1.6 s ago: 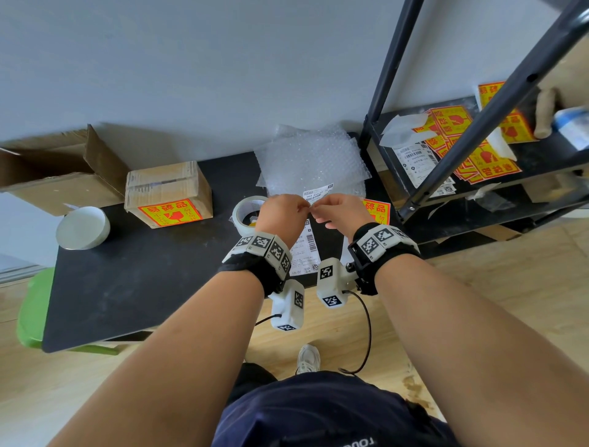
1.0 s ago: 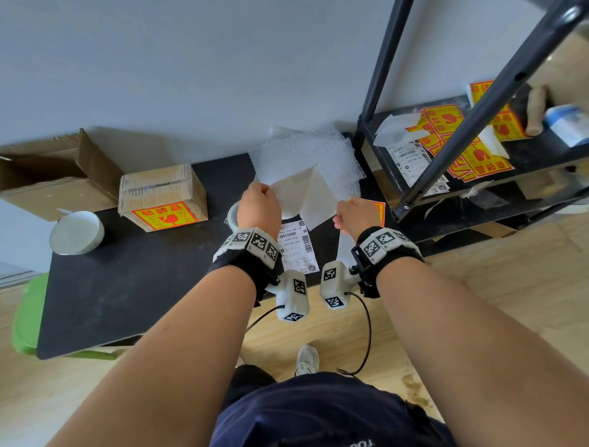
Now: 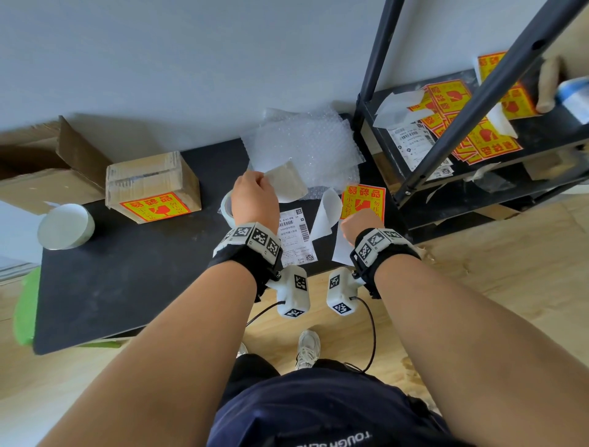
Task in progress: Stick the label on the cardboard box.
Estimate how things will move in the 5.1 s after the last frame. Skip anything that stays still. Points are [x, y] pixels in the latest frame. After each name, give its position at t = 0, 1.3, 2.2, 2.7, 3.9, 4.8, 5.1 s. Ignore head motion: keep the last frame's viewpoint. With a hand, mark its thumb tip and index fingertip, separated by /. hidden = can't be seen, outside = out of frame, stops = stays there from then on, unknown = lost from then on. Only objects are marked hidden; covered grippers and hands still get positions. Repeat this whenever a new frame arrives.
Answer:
white shipping label: [285, 182] [231, 183] [116, 170] [118, 168] [124, 173] stops
left hand: [257, 178]/[265, 180] [210, 167]/[201, 163] [92, 175]/[101, 178] [101, 177]/[91, 176] [103, 178]/[97, 177] [128, 186]/[119, 163] [127, 187]/[120, 163]
right hand: [345, 218]/[346, 220] [259, 194]/[256, 191] [163, 170]/[170, 159] [170, 167]/[163, 162] [165, 164]/[165, 160] [164, 164]/[166, 160] [164, 178]/[151, 155]

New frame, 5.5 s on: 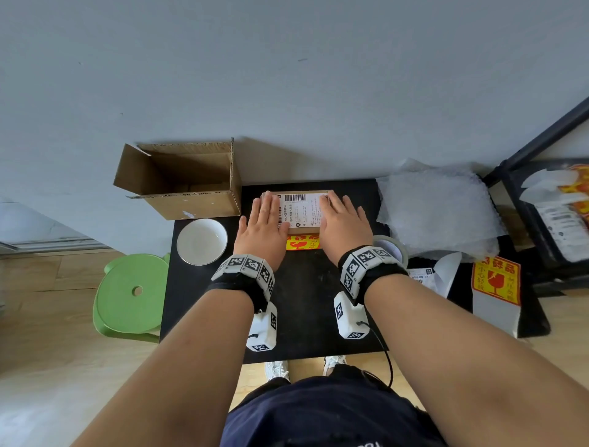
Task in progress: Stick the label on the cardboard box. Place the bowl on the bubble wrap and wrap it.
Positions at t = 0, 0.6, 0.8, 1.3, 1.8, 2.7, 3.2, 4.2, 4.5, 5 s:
white shipping label: [299, 209] [298, 211] [298, 212] [297, 208] [300, 178] [301, 169] stops
small sealed cardboard box: [300, 220] [299, 220] [299, 220] [298, 218] [301, 188] [302, 179] stops
bubble wrap sheet: [438, 209] [438, 209] [438, 209] [438, 209] [438, 209] [438, 209] [438, 209] [438, 209] [450, 198] [434, 196]
left hand: [286, 221]/[274, 196] [270, 221]/[265, 196] [267, 221]/[263, 197] [269, 215]/[272, 198] [274, 187]/[275, 169] [284, 186]/[276, 162] [341, 204]/[340, 178] [440, 249]/[432, 216] [432, 237]/[431, 216] [400, 204]/[404, 192]
right hand: [324, 219]/[324, 193] [328, 216]/[328, 208] [333, 214]/[331, 204] [331, 208]/[326, 190] [333, 180]/[328, 181] [339, 179]/[338, 173] [402, 214]/[399, 201] [502, 219]/[505, 207] [513, 206]/[506, 204] [494, 184]/[485, 182]

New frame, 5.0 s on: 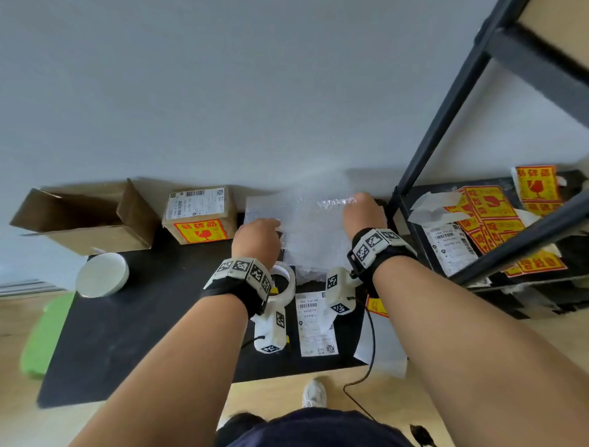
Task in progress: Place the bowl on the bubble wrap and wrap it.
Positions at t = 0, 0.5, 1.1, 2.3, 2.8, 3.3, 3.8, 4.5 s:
bubble wrap sheet: [311, 221] [215, 256] [174, 273] [79, 328] [96, 322] [101, 323] [116, 308] [147, 283]
white bowl: [102, 275] [102, 275] [102, 275] [102, 275] [102, 275] [106, 275] [146, 253] [199, 242]
left hand: [266, 230]/[278, 219] [198, 230]/[198, 254] [163, 258]/[145, 269] [2, 317]/[13, 310] [56, 317]/[57, 315] [75, 309]/[73, 307] [84, 302]/[88, 310] [144, 272]/[155, 272]
right hand: [354, 208]/[351, 207] [212, 264]/[203, 256] [140, 277]/[162, 274] [93, 328]/[108, 326] [126, 268]/[136, 276] [125, 273]/[127, 278] [161, 257]/[167, 256] [224, 250]/[223, 249]

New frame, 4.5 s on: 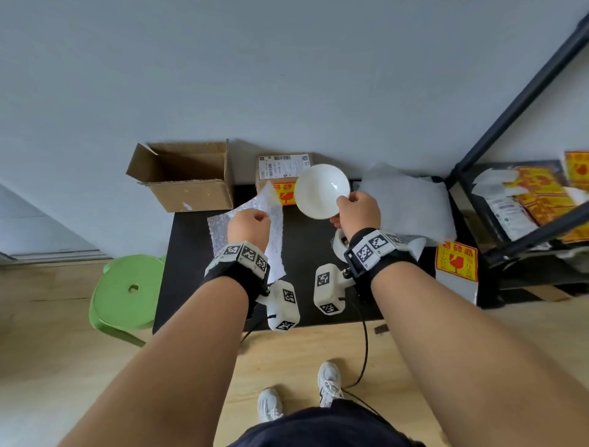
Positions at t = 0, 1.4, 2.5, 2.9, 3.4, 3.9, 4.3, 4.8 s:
bubble wrap sheet: [258, 230] [311, 227] [306, 206] [304, 187] [300, 182] [295, 188] [281, 200] [291, 208]
white bowl: [321, 192] [316, 235] [310, 215] [307, 234] [305, 232] [300, 237] [293, 234] [313, 217]
left hand: [265, 218]/[271, 219] [309, 211]/[318, 207] [302, 186]/[296, 191] [289, 172]/[288, 182] [286, 163]/[280, 175] [294, 208]/[280, 212] [266, 204]/[257, 212] [281, 206]/[280, 209]
right hand: [343, 200]/[340, 199] [334, 221]/[335, 229] [317, 199]/[318, 200] [316, 184]/[321, 201] [309, 206]/[313, 205] [309, 198]/[312, 193] [303, 184]/[300, 202] [311, 219]/[328, 200]

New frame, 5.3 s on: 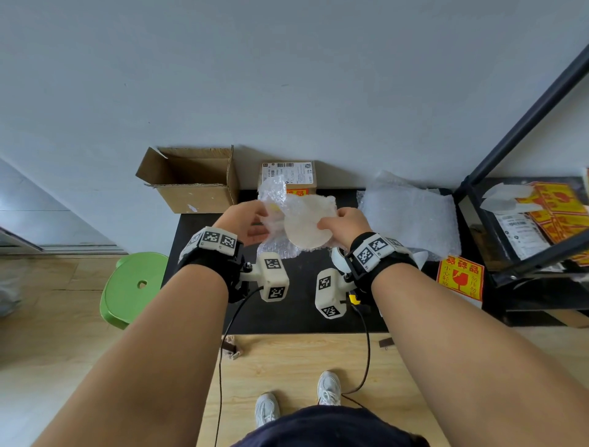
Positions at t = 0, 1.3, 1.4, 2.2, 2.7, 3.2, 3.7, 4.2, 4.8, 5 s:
bubble wrap sheet: [294, 218] [287, 209] [288, 211] [284, 214] [290, 208] [290, 227] [274, 217] [277, 218] [292, 228] [289, 226]
white bowl: [308, 223] [289, 223] [290, 223] [284, 216] [291, 206] [287, 228] [275, 218] [277, 219] [292, 231] [288, 229]
left hand: [266, 215]/[269, 216] [287, 196]/[276, 230] [282, 197]/[268, 231] [272, 202]/[273, 215] [280, 205]/[284, 206] [298, 202]/[295, 204] [257, 204]/[256, 214] [261, 209]/[261, 208] [295, 219]/[287, 214] [283, 217]/[277, 210]
right hand: [318, 227]/[323, 224] [307, 178]/[306, 182] [298, 196]/[305, 186] [289, 198]/[290, 199] [304, 206]/[317, 200] [305, 218]/[303, 204] [281, 224]/[287, 209] [297, 203]/[311, 215] [308, 214]/[306, 214] [307, 209]/[305, 208]

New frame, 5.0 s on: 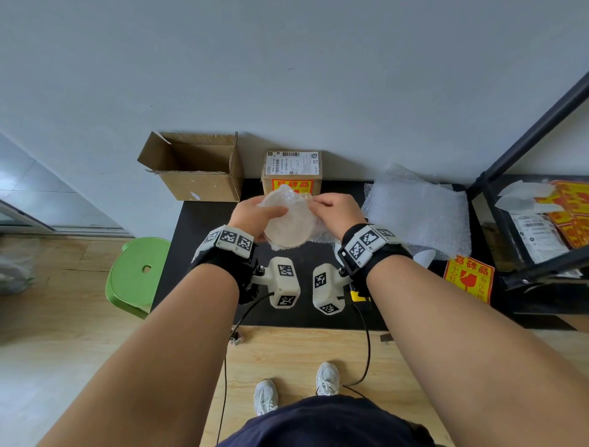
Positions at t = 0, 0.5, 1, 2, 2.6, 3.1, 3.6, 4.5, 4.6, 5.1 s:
bubble wrap sheet: [291, 218] [313, 218] [291, 221] [248, 236] [275, 233] stops
white bowl: [290, 222] [300, 222] [291, 225] [271, 245] [267, 243] [267, 243] hidden hidden hidden hidden
clear tape roll: [339, 247] [339, 247] [339, 247] [339, 247] [349, 244] [359, 245] [331, 212] [310, 215] [311, 216] [328, 240]
left hand: [285, 209]/[279, 201] [300, 220]/[288, 201] [282, 243]/[281, 209] [252, 247]/[267, 240] [305, 239]/[315, 225] [310, 253]/[321, 238] [300, 210]/[301, 201] [296, 193]/[296, 199] [295, 194]/[296, 199] [306, 210]/[307, 213]
right hand: [310, 202]/[308, 200] [322, 189]/[314, 221] [304, 217]/[302, 223] [295, 247]/[290, 241] [363, 248]/[360, 243] [359, 258]/[351, 248] [339, 219]/[337, 220] [312, 215]/[318, 218] [312, 216]/[318, 218] [321, 220]/[323, 210]

